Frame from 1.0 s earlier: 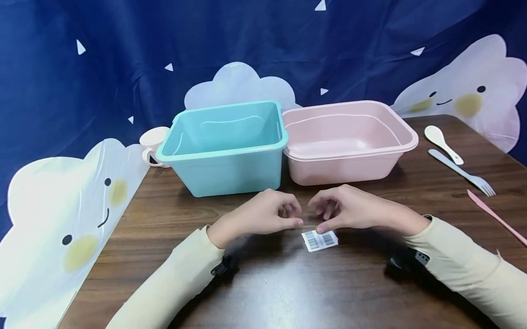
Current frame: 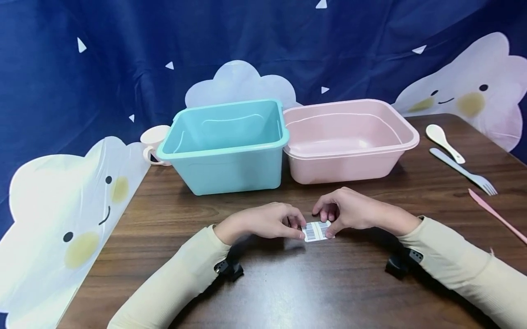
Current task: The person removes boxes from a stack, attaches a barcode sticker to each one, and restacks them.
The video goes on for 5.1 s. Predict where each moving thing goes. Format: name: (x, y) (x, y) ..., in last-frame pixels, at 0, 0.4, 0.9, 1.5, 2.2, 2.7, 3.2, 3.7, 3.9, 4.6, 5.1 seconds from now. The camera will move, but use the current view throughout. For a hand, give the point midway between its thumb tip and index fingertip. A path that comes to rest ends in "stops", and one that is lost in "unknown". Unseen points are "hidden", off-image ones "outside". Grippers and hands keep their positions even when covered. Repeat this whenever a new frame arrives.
white sticker backing sheet: (316, 231) (314, 228) (313, 218) (307, 208) (306, 204) (304, 206) (304, 206) (304, 206) (306, 206) (306, 202) (308, 199)
barcode sticker: (324, 229) (322, 228) (322, 217) (316, 207) (311, 192) (306, 196) (307, 197) (310, 197) (312, 197) (320, 192) (331, 184)
barcode sticker: (310, 232) (308, 229) (305, 218) (298, 210) (302, 211) (304, 212) (304, 213) (303, 212) (302, 211) (301, 209) (299, 205)
left hand: (309, 233) (312, 225) (311, 216) (311, 204) (309, 201) (314, 201) (315, 201) (314, 201) (314, 201) (312, 199) (308, 198)
right hand: (326, 226) (325, 224) (323, 214) (320, 205) (320, 196) (316, 198) (316, 199) (319, 195) (320, 193) (329, 186) (337, 175)

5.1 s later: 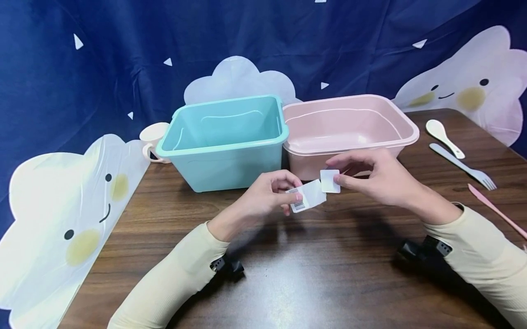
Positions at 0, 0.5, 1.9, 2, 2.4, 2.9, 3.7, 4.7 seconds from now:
white sticker backing sheet: (308, 196) (302, 216) (291, 225) stops
barcode sticker: (330, 181) (339, 182) (327, 185) (326, 186) (323, 190) (316, 200) (317, 201) (258, 181)
barcode sticker: (298, 202) (291, 217) (282, 226) stops
left hand: (308, 195) (306, 212) (310, 211) (311, 209) (312, 199) (316, 202) (313, 203) (254, 185)
right hand: (336, 171) (338, 169) (328, 182) (327, 183) (324, 185) (315, 189) (314, 191) (288, 184)

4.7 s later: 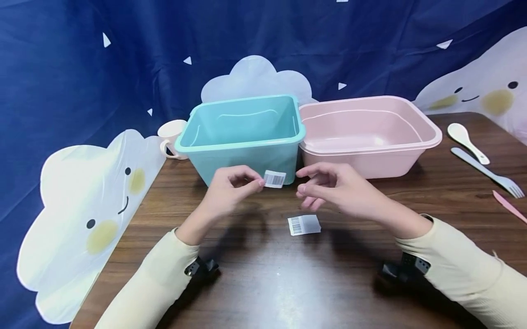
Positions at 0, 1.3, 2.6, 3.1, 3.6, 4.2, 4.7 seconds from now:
barcode sticker: (274, 179) (241, 173) stops
left hand: (270, 183) (238, 180) stops
right hand: (305, 183) (255, 191) (253, 183) stops

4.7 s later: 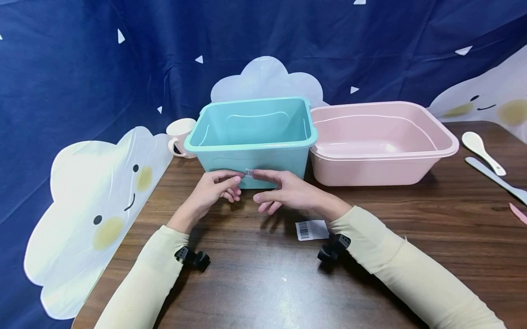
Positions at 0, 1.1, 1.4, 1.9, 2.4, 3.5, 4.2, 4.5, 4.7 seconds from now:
left hand: (247, 179) (250, 176) (250, 179) (276, 209) (304, 207) (306, 227) (308, 228) (312, 226) (312, 229)
right hand: (259, 185) (268, 177) (276, 176) (313, 204) (327, 219) (327, 225) stops

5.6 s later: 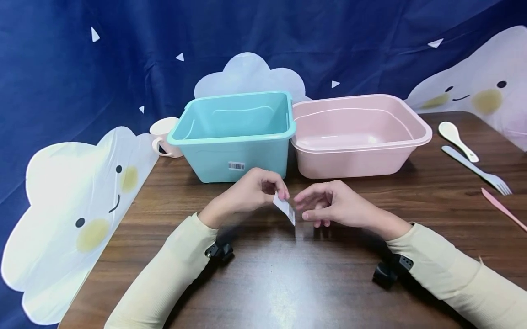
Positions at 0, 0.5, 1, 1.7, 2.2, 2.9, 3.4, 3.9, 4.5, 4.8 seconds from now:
white sticker backing sheet: (285, 208) (297, 207) (297, 199) (297, 195) (299, 190) (295, 201) (297, 205) (297, 209) stops
barcode sticker: (281, 201) (296, 199) (301, 197) (302, 192) (305, 188) (300, 196) (301, 200) (300, 204) stops
left hand: (289, 201) (299, 199) (304, 198) (302, 198) (299, 189) (300, 189) (301, 194) (300, 198) stops
right hand: (305, 208) (305, 207) (307, 202) (309, 196) (311, 191) (310, 198) (308, 199) (309, 203) stops

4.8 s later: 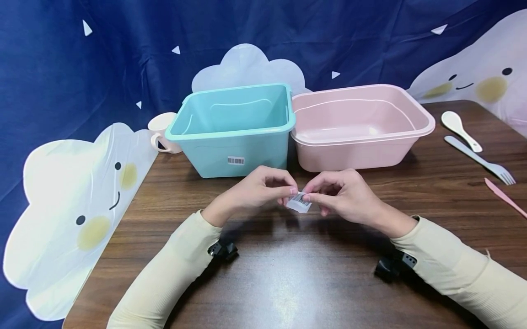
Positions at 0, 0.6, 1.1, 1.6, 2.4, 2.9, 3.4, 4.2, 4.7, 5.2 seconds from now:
white sticker backing sheet: (299, 205) (300, 206) (300, 206) (301, 208) (297, 202) (297, 205) (309, 226) stops
barcode sticker: (301, 199) (302, 200) (301, 199) (300, 199) (306, 192) (305, 192) (306, 192) (308, 193) (309, 192) (313, 189)
right hand: (311, 197) (310, 200) (310, 201) (311, 201) (317, 192) (317, 190) (317, 190) (316, 191) (315, 189) (319, 179)

